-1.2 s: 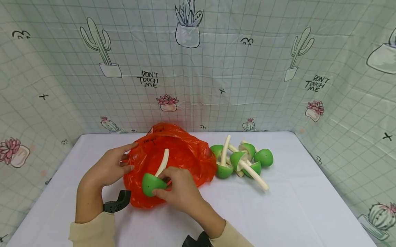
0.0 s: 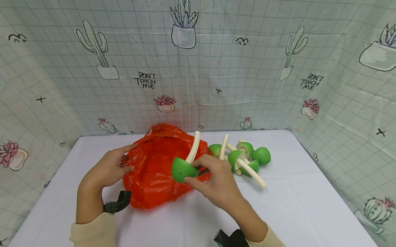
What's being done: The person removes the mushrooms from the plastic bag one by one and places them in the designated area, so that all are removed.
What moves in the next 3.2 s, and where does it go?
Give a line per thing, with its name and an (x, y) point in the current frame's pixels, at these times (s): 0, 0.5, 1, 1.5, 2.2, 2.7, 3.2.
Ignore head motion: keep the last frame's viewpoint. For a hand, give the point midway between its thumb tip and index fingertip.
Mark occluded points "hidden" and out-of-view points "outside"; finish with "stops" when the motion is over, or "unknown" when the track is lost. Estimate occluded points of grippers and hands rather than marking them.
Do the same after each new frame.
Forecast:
green-capped toy mushroom: (185, 167) (210, 163) (238, 157) (266, 157) (273, 169) (270, 172) (269, 172)
right hand: (189, 174) (214, 170) (242, 164) (267, 162) (273, 171) (271, 174) (270, 173)

